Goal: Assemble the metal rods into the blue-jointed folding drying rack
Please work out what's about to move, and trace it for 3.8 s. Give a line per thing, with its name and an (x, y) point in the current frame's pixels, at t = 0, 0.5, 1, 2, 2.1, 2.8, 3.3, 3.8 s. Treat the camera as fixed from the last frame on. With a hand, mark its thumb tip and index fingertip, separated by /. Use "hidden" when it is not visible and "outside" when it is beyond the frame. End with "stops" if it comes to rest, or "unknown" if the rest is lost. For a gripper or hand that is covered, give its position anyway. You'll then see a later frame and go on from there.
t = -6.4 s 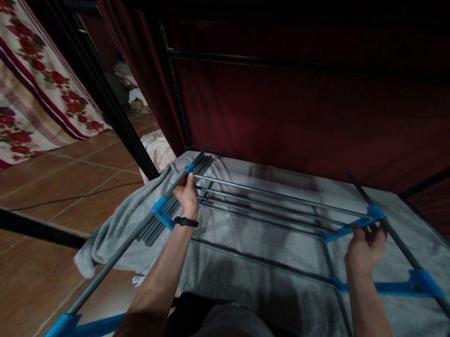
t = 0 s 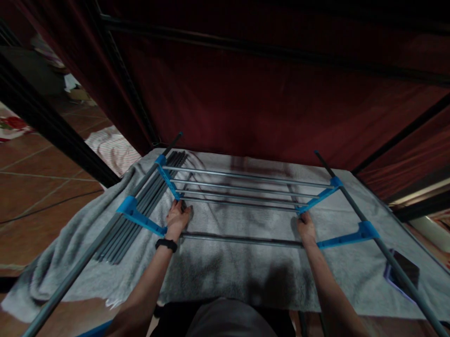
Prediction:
left hand: (187, 207)/(182, 201) (189, 207)/(184, 200) (190, 211)/(186, 204) (197, 217)/(200, 215) (199, 221)/(201, 222) (208, 238)/(199, 241) (207, 238)/(204, 238) (206, 237)/(204, 238)

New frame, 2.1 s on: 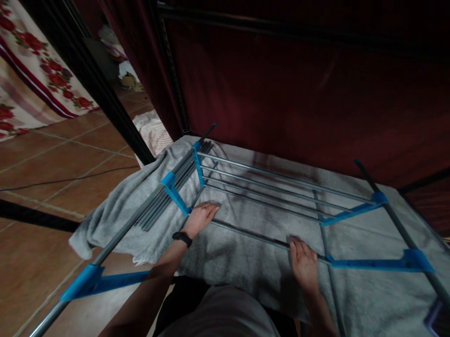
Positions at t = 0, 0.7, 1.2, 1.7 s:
left hand: (217, 209)/(219, 210) (224, 226)/(215, 228) (223, 226)/(219, 226) (222, 225)/(220, 225)
right hand: (292, 249)/(288, 239) (291, 258)/(288, 253) (289, 260)/(291, 247) (281, 270)/(277, 262)

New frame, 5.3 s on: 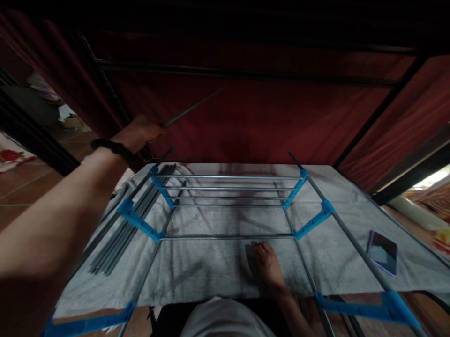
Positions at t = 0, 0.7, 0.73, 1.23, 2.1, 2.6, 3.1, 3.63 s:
gray metal rod: hidden (231, 189) (231, 192) (225, 221) (228, 240) (230, 237) (230, 241) (222, 244)
right hand: (259, 254)/(252, 253) (261, 255)/(252, 253) (261, 255)/(252, 253) (260, 253)/(253, 254) (270, 243)/(269, 238) (286, 236)/(288, 231) unknown

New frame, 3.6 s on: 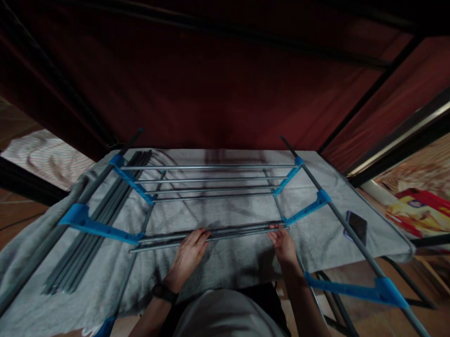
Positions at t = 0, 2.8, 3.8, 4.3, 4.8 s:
gray metal rod: (212, 239) (227, 244) (220, 243) (217, 242) (217, 236)
left hand: (206, 242)/(211, 234) (200, 254)/(203, 248) (195, 250)/(197, 248) (192, 248)/(196, 242) (190, 242)/(195, 232)
right hand: (279, 226)/(278, 227) (271, 237)/(270, 233) (272, 231)/(271, 231) (269, 230)/(268, 229) unknown

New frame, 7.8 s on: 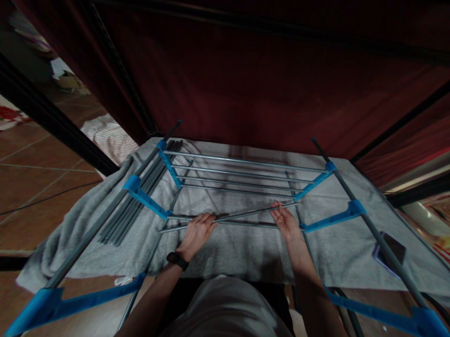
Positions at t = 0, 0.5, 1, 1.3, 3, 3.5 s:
left hand: (216, 223)/(215, 221) (215, 225)/(216, 220) (213, 228)/(216, 218) (212, 228)/(216, 218) (203, 219)/(205, 213) (206, 223)/(211, 211)
right hand: (278, 206)/(280, 205) (279, 207)/(281, 207) (285, 219)/(287, 217) (283, 219)/(288, 219) (284, 212)/(287, 212) (284, 215)/(287, 215)

